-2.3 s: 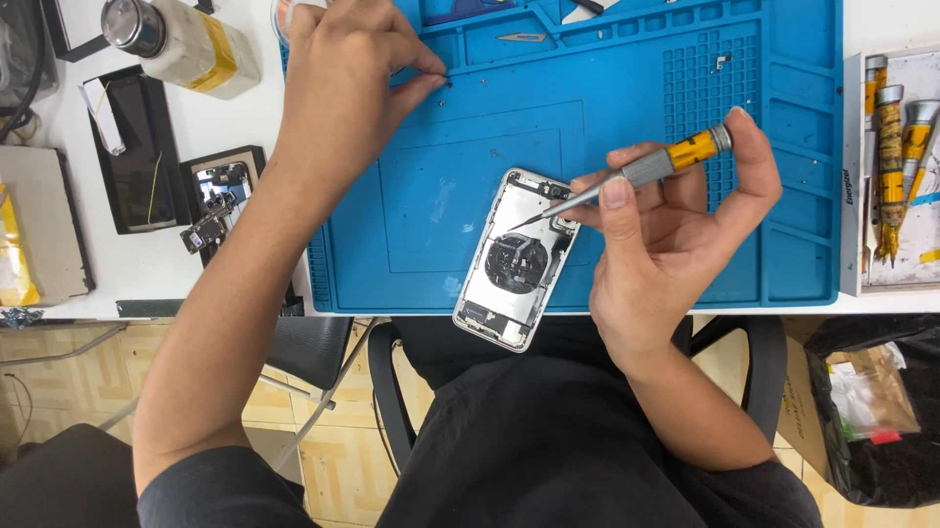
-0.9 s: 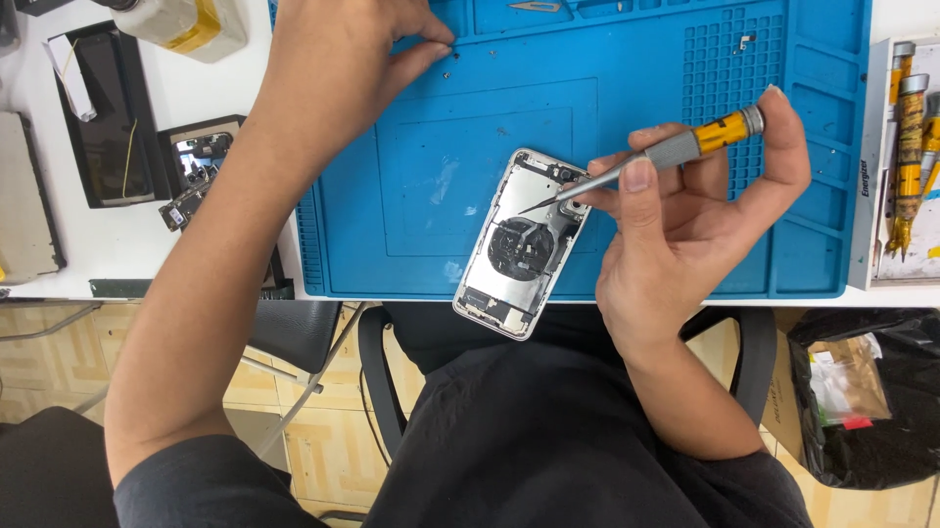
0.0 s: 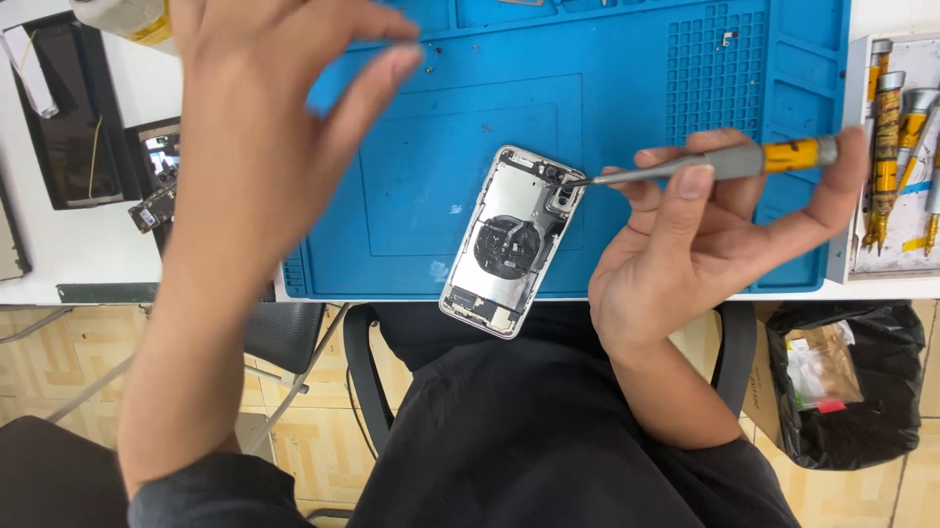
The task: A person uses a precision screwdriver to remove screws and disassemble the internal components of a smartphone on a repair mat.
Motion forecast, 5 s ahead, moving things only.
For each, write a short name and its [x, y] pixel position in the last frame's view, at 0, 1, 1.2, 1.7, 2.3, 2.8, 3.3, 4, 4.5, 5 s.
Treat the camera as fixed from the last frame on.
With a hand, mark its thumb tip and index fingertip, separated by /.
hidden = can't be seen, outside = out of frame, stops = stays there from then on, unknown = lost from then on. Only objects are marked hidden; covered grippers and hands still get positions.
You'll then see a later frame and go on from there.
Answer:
silver smartphone housing: [513, 242] [363, 283] [353, 273] [344, 253] [364, 274] stops
grey and yellow precision screwdriver with cross mark: [720, 164] [489, 239] [466, 236] [478, 246] [423, 266] [390, 262] [388, 285] [395, 263] [406, 246] [423, 236]
right hand: [699, 173]/[840, 157] [486, 244]/[520, 240] [469, 261]/[468, 226] [474, 281]/[461, 227] [430, 292]/[423, 234] [406, 287]/[390, 285] [395, 303]/[386, 307] [388, 301]/[382, 276] [417, 268]/[403, 251] [421, 253]/[419, 217]

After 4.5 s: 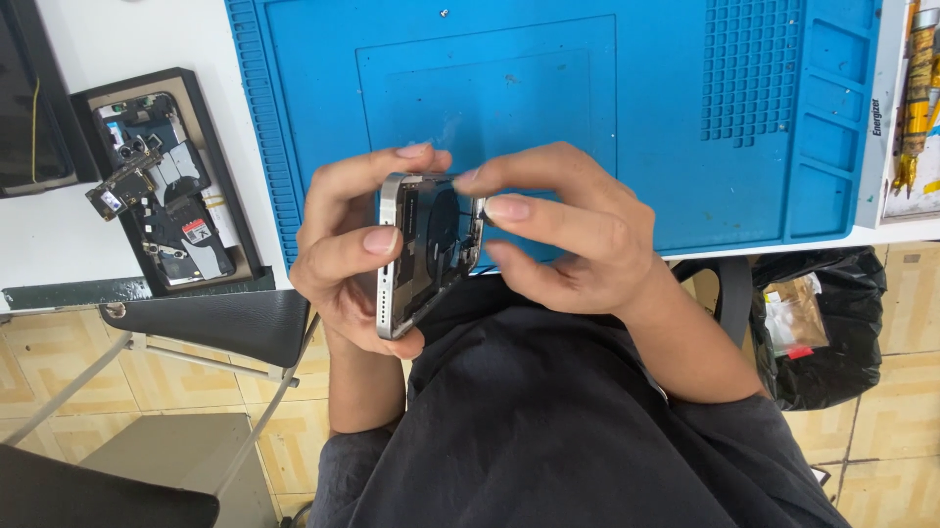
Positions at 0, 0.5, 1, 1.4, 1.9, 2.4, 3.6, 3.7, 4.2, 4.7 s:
silver smartphone housing: [429, 249] [430, 250] [425, 255] [460, 280] [529, 221] [538, 219] stops
grey and yellow precision screwdriver with cross mark: [485, 207] [500, 195] [586, 144] [736, 113] [742, 110] [735, 100] [740, 107] [743, 106] [736, 104] [735, 97]
left hand: [412, 347]/[394, 243] [412, 350]/[395, 244] [417, 355]/[359, 256] [479, 362]/[437, 320] [623, 357]/[556, 292] [640, 407]/[671, 434] outside outside outside unknown
right hand: [487, 233]/[496, 210] [485, 216]/[510, 170] [559, 160]/[671, 87] [747, 117]/[905, 72] [742, 124]/[886, 72] [723, 130]/[852, 76] [743, 107]/[869, 59] [744, 106]/[870, 58] [740, 109]/[868, 61] [747, 103]/[870, 55]

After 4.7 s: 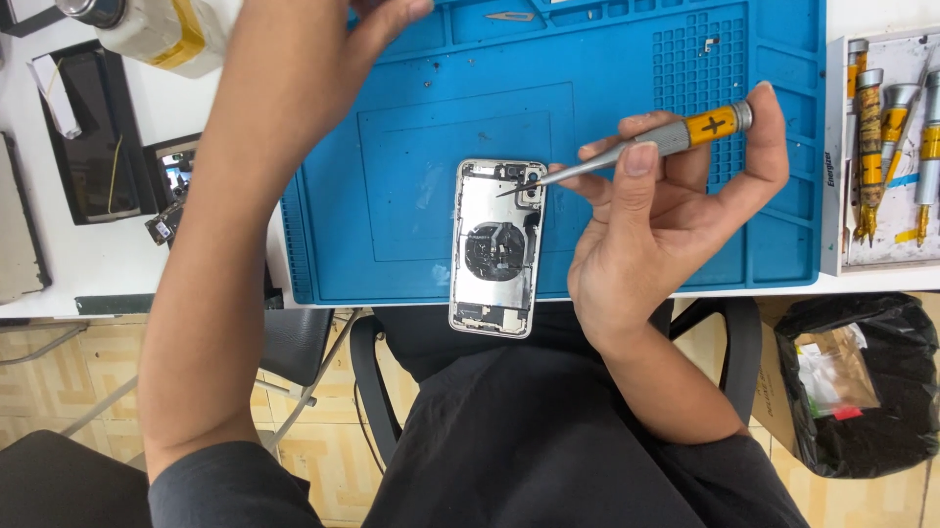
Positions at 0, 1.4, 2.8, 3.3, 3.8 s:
silver smartphone housing: [498, 248] [506, 279] [490, 293] [493, 290] [497, 287]
right hand: [648, 152]/[760, 111] outside unknown

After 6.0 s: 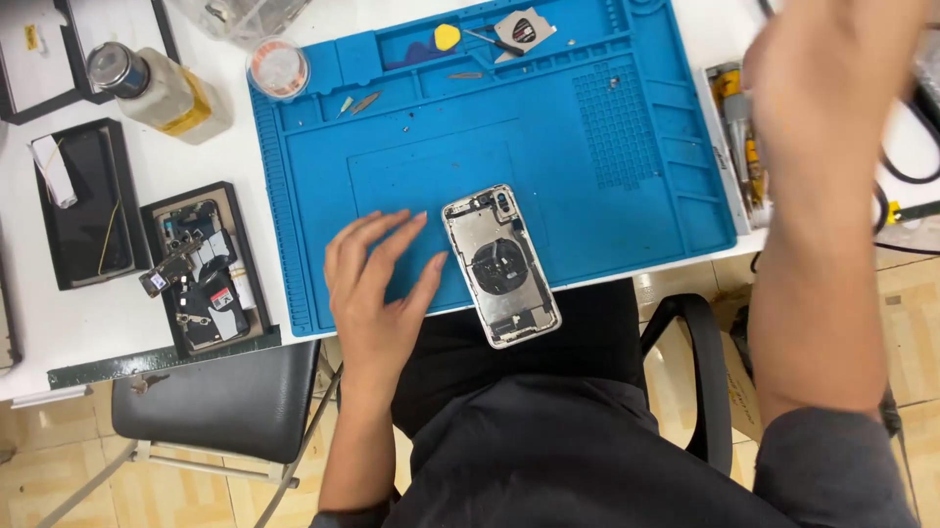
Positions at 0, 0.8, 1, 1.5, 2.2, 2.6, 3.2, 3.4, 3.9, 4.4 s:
silver smartphone housing: [501, 265] [498, 238] [497, 239] [495, 245] [497, 251] [503, 254] [503, 258] [503, 254] [499, 266] [499, 266]
orange and green handled pry blade: hidden [542, 257] [539, 252] [532, 250] [533, 254] [541, 251] [547, 252] [571, 272] [605, 311] [565, 342]
black flex cable with metal brackets: hidden [473, 196] [473, 196] [473, 196] [473, 200] [482, 199] [485, 201] [476, 210] [456, 312] [459, 328]
left hand: [447, 255]/[427, 221] [481, 230]/[435, 191] [480, 230]/[436, 193] [479, 233]/[437, 197] [472, 222]/[441, 190] [477, 200]/[474, 180] [476, 189]/[476, 186] [466, 197]/[464, 192] [463, 304]/[465, 316] [441, 347]/[451, 355]
right hand: outside/[721, 54] [526, 261]/[524, 238] [522, 255]/[521, 232] [516, 250]/[515, 230] [516, 255]/[516, 232] [521, 249]/[520, 229] [533, 254]/[529, 235] [561, 280]/[553, 258] [542, 319]/[523, 297] [488, 339]/[483, 333]

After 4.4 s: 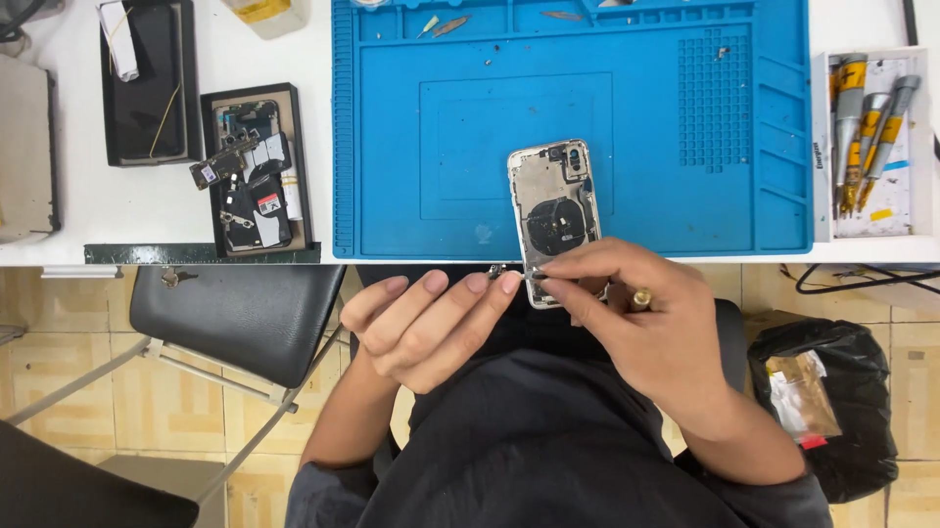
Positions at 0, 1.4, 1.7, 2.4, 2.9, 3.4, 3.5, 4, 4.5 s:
silver smartphone housing: [558, 223] [558, 223] [558, 223] [513, 262] [513, 258] [519, 230] [516, 228] [524, 222] [531, 226]
grey and yellow precision screwdriver with cross mark: hidden hidden hidden hidden hidden hidden hidden [902, 76] [834, 286]
orange and green handled pry blade: [632, 298] [578, 49] [740, 180] [647, 301] [669, 306] [928, 117] [925, 115] [909, 107] [887, 97]
black flex cable with metal brackets: [511, 273] [516, 74] stops
left hand: [504, 279]/[513, 289] [428, 186]/[418, 187] [553, 324]/[541, 298] [499, 306]/[497, 308] [486, 307]/[504, 297] [464, 269]/[502, 247] [454, 263]/[494, 237] [528, 290]/[537, 222] [508, 255]/[529, 227]
right hand: [549, 282]/[546, 275] [542, 44]/[548, 38] [680, 118]/[662, 130] [610, 281]/[615, 226] [664, 309]/[664, 319] [925, 104]/outside [909, 94]/outside [909, 65]/[898, 64] [858, 293]/outside

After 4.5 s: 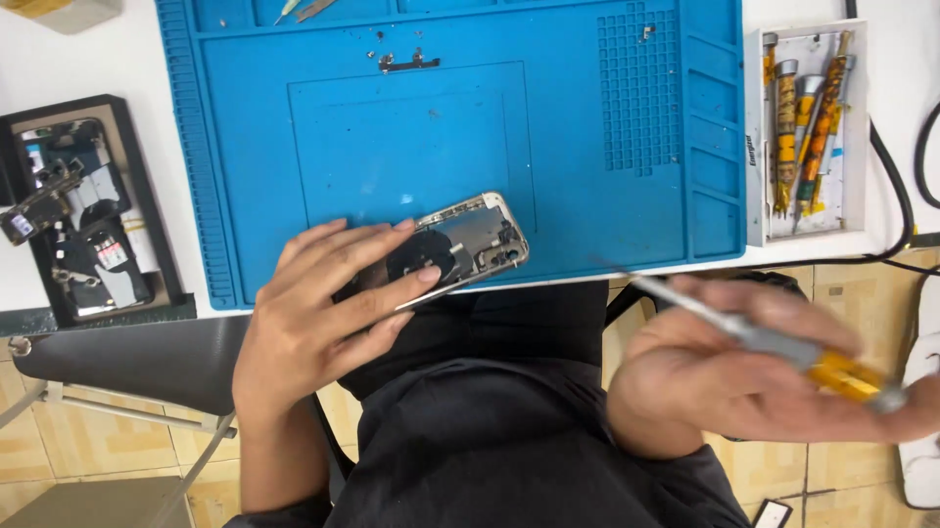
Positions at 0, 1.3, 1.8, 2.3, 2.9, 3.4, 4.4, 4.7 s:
silver smartphone housing: [441, 257] [428, 229] [428, 231] [426, 237] [423, 230] [419, 238] stops
grey and yellow precision screwdriver with cross mark: [764, 340] [537, 257] [539, 260] [529, 257] [532, 258] [506, 231] [519, 275] [519, 271]
left hand: [409, 307]/[429, 275] [420, 288]/[399, 214] [420, 291]/[399, 218] [421, 297]/[397, 220] [417, 286]/[392, 213] [413, 294]/[394, 221] [394, 305]/[399, 243] [399, 292]/[394, 236]
right hand: [789, 356]/[901, 371] [532, 278]/[551, 257] [531, 280]/[555, 259] [505, 285]/[553, 258] [533, 250]/[560, 244] [489, 262]/[516, 225] [522, 286]/[538, 281] [516, 312]/[556, 262]

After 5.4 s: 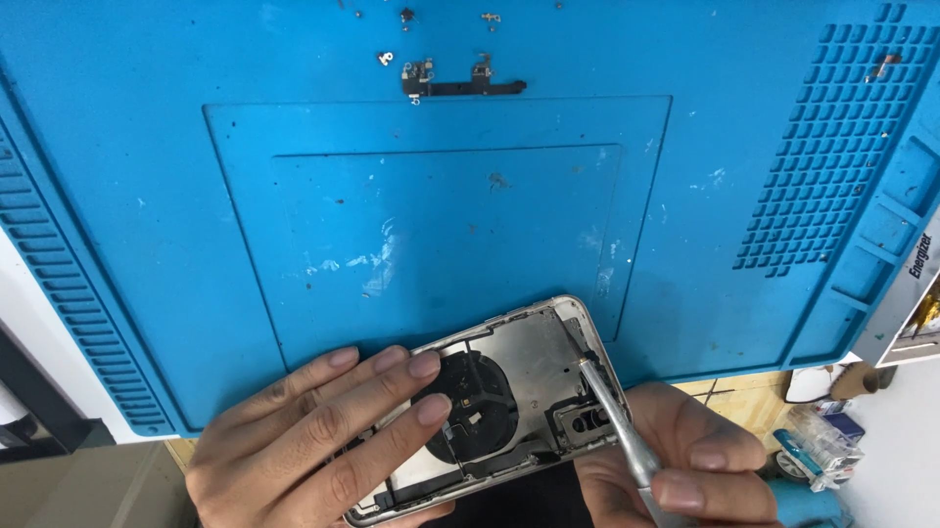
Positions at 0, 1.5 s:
grey and yellow precision screwdriver with cross mark: [639, 458] [660, 481]
left hand: outside/[440, 398] [474, 491]/[449, 406]
right hand: outside/[667, 517] [625, 520]/outside

